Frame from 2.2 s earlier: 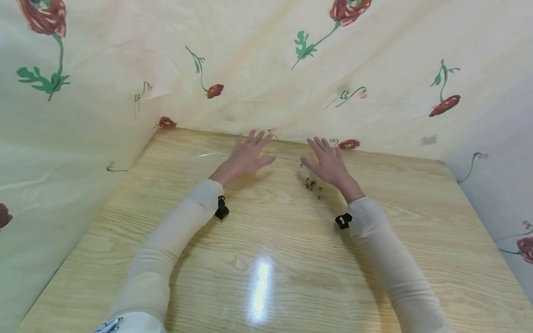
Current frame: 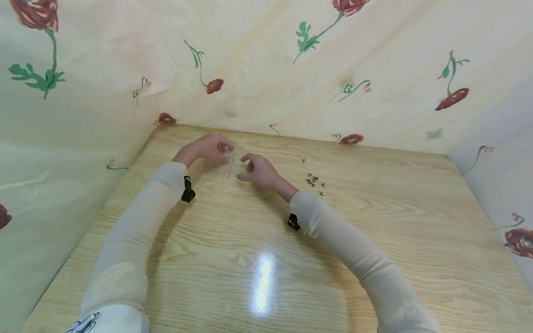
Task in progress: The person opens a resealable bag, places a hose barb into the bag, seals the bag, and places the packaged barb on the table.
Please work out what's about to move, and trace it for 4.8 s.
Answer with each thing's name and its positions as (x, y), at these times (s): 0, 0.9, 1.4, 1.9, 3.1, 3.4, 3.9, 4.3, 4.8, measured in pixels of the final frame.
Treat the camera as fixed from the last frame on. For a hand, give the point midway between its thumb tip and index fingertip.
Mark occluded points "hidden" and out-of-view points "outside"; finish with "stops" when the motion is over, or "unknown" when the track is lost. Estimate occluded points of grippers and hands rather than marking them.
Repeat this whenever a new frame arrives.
clear resealable plastic bag: (212, 168) (215, 172) (212, 176) (213, 176) (226, 168) (236, 163) (257, 155) (274, 157) (273, 156)
left hand: (239, 155) (239, 159) (238, 158) (237, 157) (245, 148) (250, 142) (269, 133) (281, 129) (286, 131)
right hand: (248, 169) (247, 176) (248, 175) (249, 176) (259, 158) (264, 148) (280, 138) (294, 138) (301, 141)

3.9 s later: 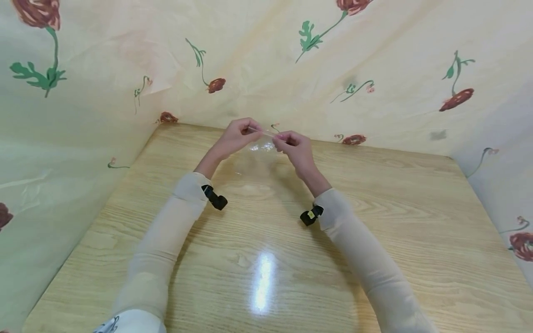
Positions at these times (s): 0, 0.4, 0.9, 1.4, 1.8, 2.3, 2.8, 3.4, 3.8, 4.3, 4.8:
clear resealable plastic bag: (260, 155) (275, 157) (277, 158) (275, 160) (284, 162) (288, 159) stops
left hand: (271, 133) (283, 129) (288, 131) (294, 137) (299, 140) (299, 135) (298, 138) stops
right hand: (282, 138) (297, 138) (303, 141) (305, 152) (304, 148) (304, 149) (303, 146) stops

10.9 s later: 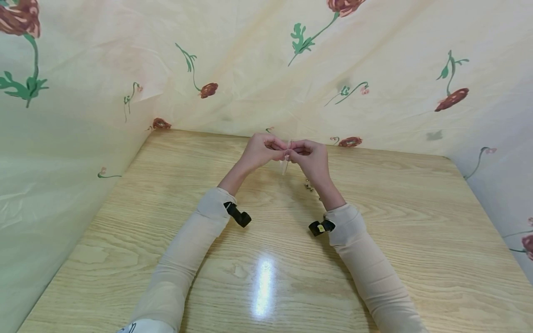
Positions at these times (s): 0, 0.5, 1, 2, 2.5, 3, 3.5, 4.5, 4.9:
left hand: (296, 151) (295, 146) (295, 147) (295, 145) (295, 145) (298, 144) (294, 146) (288, 143) (285, 142)

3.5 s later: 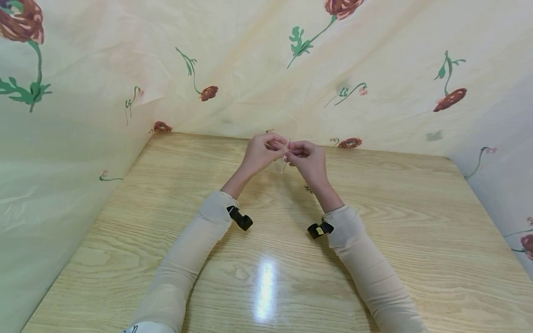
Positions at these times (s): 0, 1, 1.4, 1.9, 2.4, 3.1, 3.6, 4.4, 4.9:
clear resealable plastic bag: (282, 162) (284, 154) (284, 154) (282, 154) (282, 153) (280, 148) (283, 155) stops
left hand: (294, 147) (287, 144) (285, 144) (282, 144) (284, 144) (301, 145) (302, 153) stops

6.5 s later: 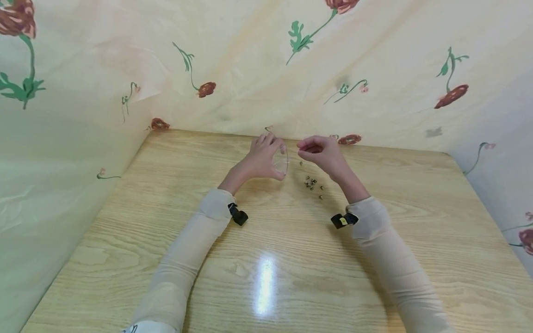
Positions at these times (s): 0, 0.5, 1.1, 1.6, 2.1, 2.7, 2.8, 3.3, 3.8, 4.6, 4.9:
small metal hose barb: (321, 196) (321, 196) (321, 196) (321, 196) (320, 197) (320, 196) (320, 196) (319, 197) (317, 196) (315, 188) (312, 182)
right hand: (307, 150) (317, 166) (328, 184) (329, 194) (328, 197) (329, 198) (329, 198) (328, 198) (327, 198) (324, 189) (322, 182)

